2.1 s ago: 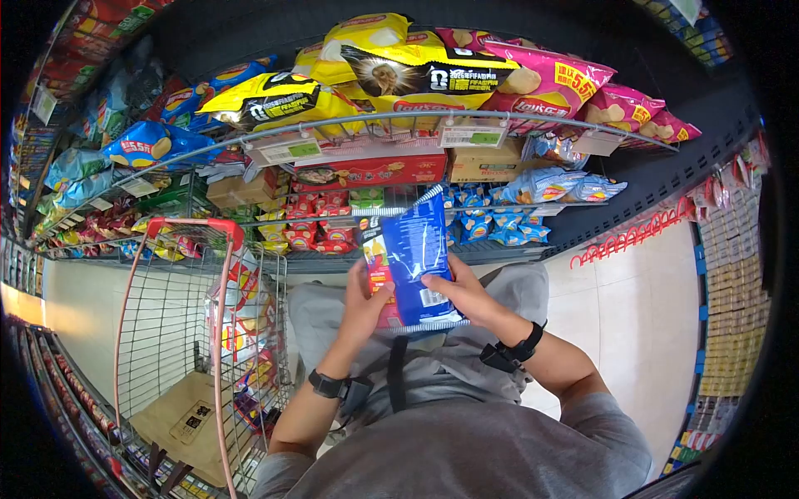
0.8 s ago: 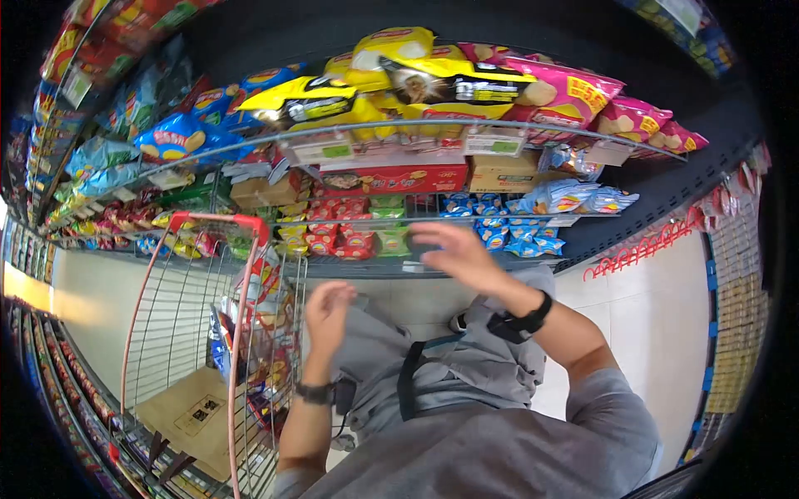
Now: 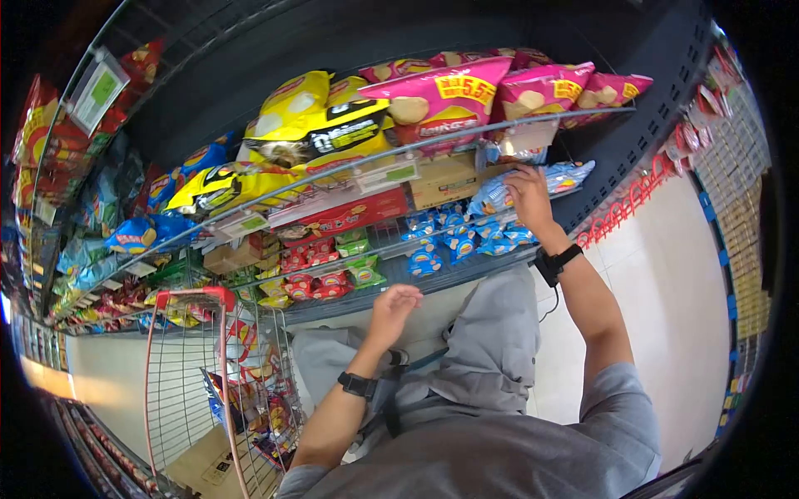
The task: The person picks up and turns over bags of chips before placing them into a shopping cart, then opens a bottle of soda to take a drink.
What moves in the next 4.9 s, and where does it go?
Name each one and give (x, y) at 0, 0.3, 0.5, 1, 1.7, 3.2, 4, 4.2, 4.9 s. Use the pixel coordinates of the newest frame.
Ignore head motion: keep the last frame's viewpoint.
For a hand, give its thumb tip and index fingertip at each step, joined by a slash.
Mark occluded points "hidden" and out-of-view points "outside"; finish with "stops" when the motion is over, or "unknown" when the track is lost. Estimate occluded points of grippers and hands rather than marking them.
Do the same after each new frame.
light blue striped Lay's chip bag: (506, 191) (458, 208) (396, 278) (395, 337) (409, 303) (379, 313) (394, 317) (395, 315) (400, 314)
left hand: (413, 300)/(416, 293) (373, 310)/(373, 296) (355, 324)/(328, 288) (381, 357)/(359, 323) (388, 335)/(373, 309) (366, 333)/(355, 317) (374, 331)/(363, 315) (368, 325)/(361, 311) (369, 325)/(364, 310)
right hand: (512, 187)/(507, 181) (477, 198)/(470, 191) (416, 259)/(405, 254) (375, 318)/(362, 309) (413, 310)/(413, 307) (395, 312)/(401, 269) (398, 317)/(400, 280) (397, 317)/(394, 311) (399, 310)/(394, 314)

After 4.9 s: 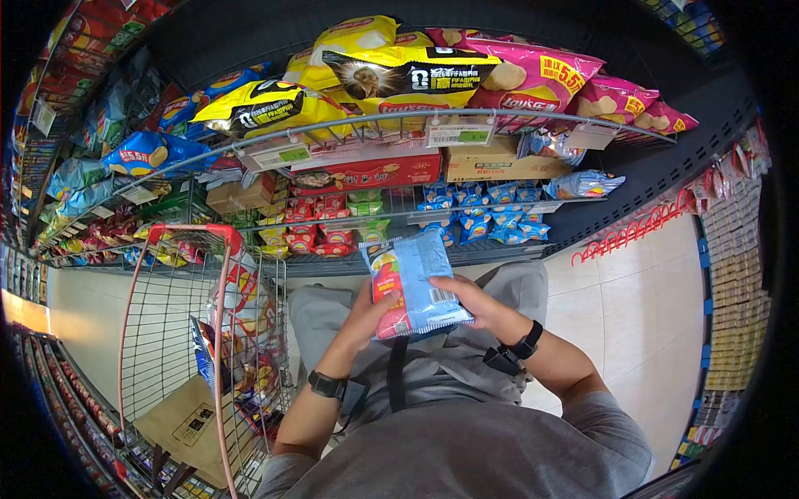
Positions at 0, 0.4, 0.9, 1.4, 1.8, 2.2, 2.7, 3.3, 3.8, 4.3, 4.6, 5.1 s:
light blue striped Lay's chip bag: (413, 284) (414, 285) (341, 246) (169, 296) (202, 278) stops
light blue striped Lay's chip bag: (583, 186) (583, 186) (583, 186) (583, 186) (583, 186) (583, 186) (582, 184) (428, 300) (416, 297) (425, 281) (438, 262) (400, 275)
left hand: (396, 291)/(388, 275) (396, 291)/(390, 277) (353, 300)/(316, 264) (167, 341)/(127, 327) (272, 324)/(260, 304) (446, 276)/(453, 266) (464, 291)/(470, 277) (436, 298)/(416, 263) (398, 286)/(388, 269) (412, 290)/(398, 264) (413, 295)/(389, 259) (387, 284)/(383, 269)
right hand: (433, 280)/(420, 283) (432, 280)/(421, 283) (365, 314)/(354, 256) (179, 336)/(147, 265) (325, 302)/(302, 254) (586, 197)/(591, 174) (599, 182)/(597, 178) (450, 257)/(438, 242) (431, 289)/(428, 272) (448, 279)/(443, 268) (448, 265)/(452, 250) (442, 282)/(440, 243)

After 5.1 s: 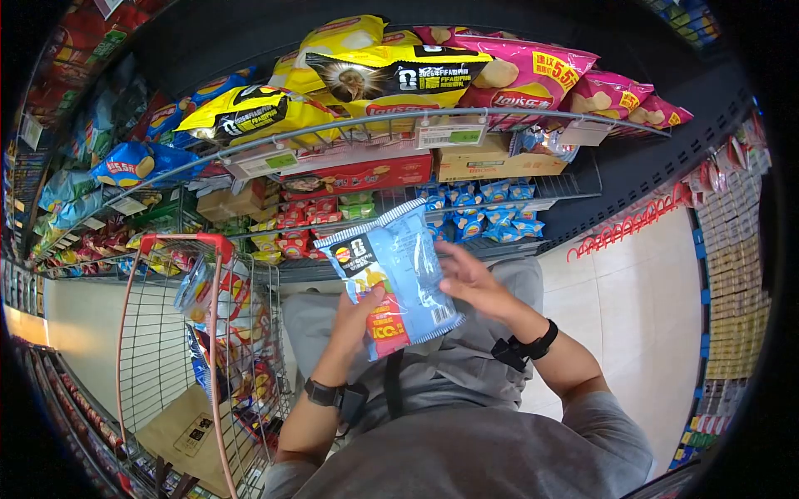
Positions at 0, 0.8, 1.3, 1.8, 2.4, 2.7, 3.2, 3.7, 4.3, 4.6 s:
light blue striped Lay's chip bag: (393, 279) (415, 295) (416, 293) (416, 294) (412, 271) (414, 268) (413, 268) (387, 254) (442, 265) (520, 218)
left hand: (380, 290)/(376, 274) (408, 318)/(388, 285) (412, 320)/(389, 285) (411, 318)/(390, 285) (388, 288)/(382, 273) (393, 291)/(391, 276) (393, 292)/(387, 274) (401, 295)/(374, 259) (430, 300)/(425, 263) (493, 231)/(507, 182)
right hand: (437, 286)/(434, 247) (441, 293)/(439, 255) (444, 284)/(440, 262) (457, 264)/(447, 248) (434, 276)/(423, 272) (439, 269)/(427, 266) (435, 285)/(426, 266) (423, 318)/(422, 258) (470, 278)/(467, 243) (542, 236)/(553, 208)

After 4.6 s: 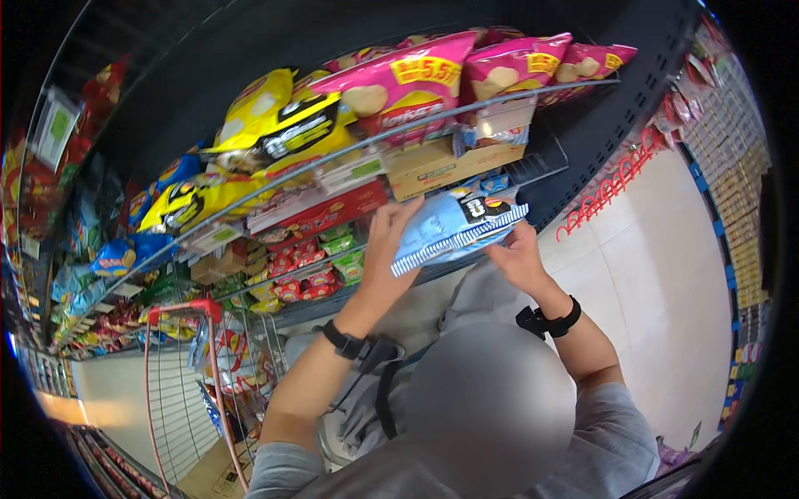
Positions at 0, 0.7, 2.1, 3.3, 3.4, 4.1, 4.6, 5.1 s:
purple and dark blue Lay's chip bag: (215, 409) (215, 409) (215, 409) (215, 409) (212, 406) (209, 412) (169, 380) (340, 337)
light blue striped Lay's chip bag: (457, 227) (548, 156) (528, 162) stops
left hand: (425, 249)/(421, 199) (538, 171)/(528, 142) (342, 352)/(343, 339) (211, 436)/(205, 429) (215, 433)/(214, 429) (192, 431)/(183, 425) (134, 430)/(118, 424) (268, 344)/(243, 318)
right hand: (482, 240)/(487, 208) (561, 168)/(563, 151) unknown

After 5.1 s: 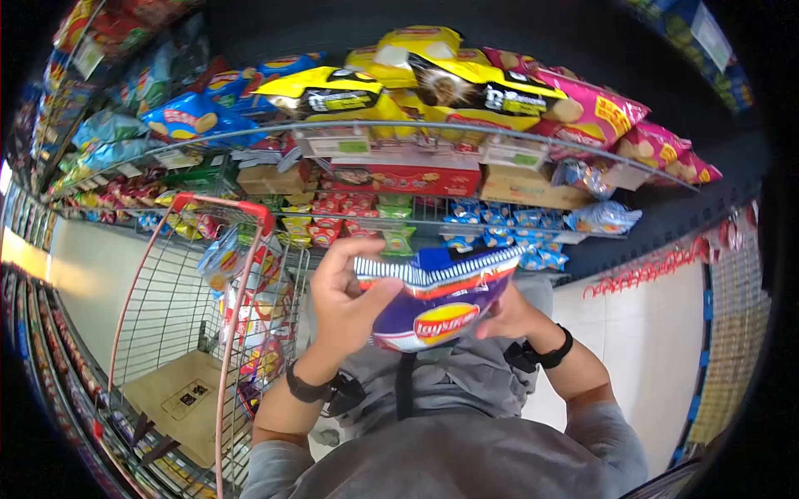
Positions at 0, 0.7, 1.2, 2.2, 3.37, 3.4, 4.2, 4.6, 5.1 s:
purple and dark blue Lay's chip bag: (434, 299) (429, 294) (425, 304) (445, 255) (431, 292) (431, 290) (431, 272) (432, 245) (401, 238)
left hand: (398, 281)/(374, 242) (420, 307)/(406, 274) (418, 316)/(404, 285) (424, 299)/(415, 264) (421, 312)/(416, 283) (420, 309)/(414, 282) (414, 279)/(406, 264) (422, 286)/(397, 243) (390, 257)/(381, 224)
right hand: (470, 337)/(453, 256) (467, 262)/(458, 246) (475, 256)/(464, 242) (453, 275)/(458, 256) (467, 285)/(461, 259) (467, 285)/(460, 259) (455, 275)/(444, 265) (436, 285)/(452, 241) (437, 239)/(432, 210)

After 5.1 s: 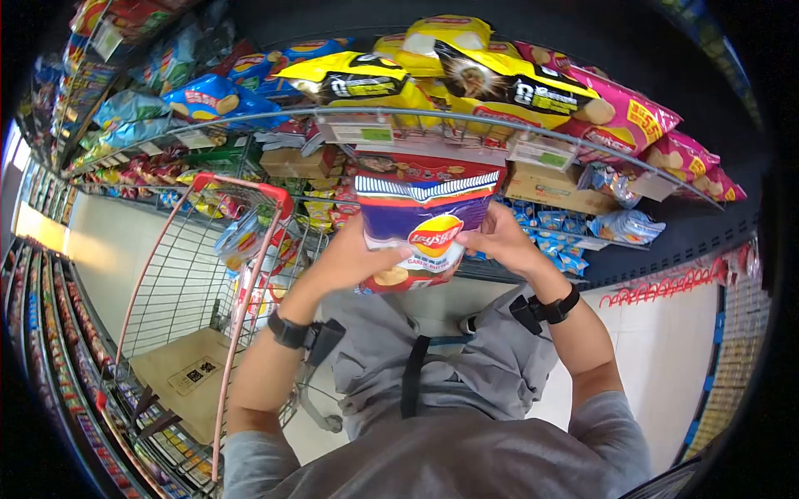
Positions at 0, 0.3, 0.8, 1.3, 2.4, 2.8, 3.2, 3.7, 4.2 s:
purple and dark blue Lay's chip bag: (421, 231) (357, 177) (282, 161) (258, 171) stops
light blue striped Lay's chip bag: (238, 241) (238, 241) (238, 241) (238, 241) (238, 239) (211, 240) (170, 219) (456, 289) (457, 260)
left hand: (407, 250)/(401, 215) (311, 159)/(312, 151) (256, 153)/(259, 148) (233, 165)/(239, 159) (222, 248)/(219, 240) (182, 242)/(178, 247) (114, 241)/(115, 232) (417, 238)/(419, 229) (401, 250)/(385, 213)
right hand: (457, 235)/(454, 205) (392, 190)/(392, 168) (306, 163)/(312, 155) (277, 176)/(279, 172) (250, 426)/(228, 411) outside (417, 283)/(404, 264) (472, 324)/(478, 267) (468, 272)/(468, 259)

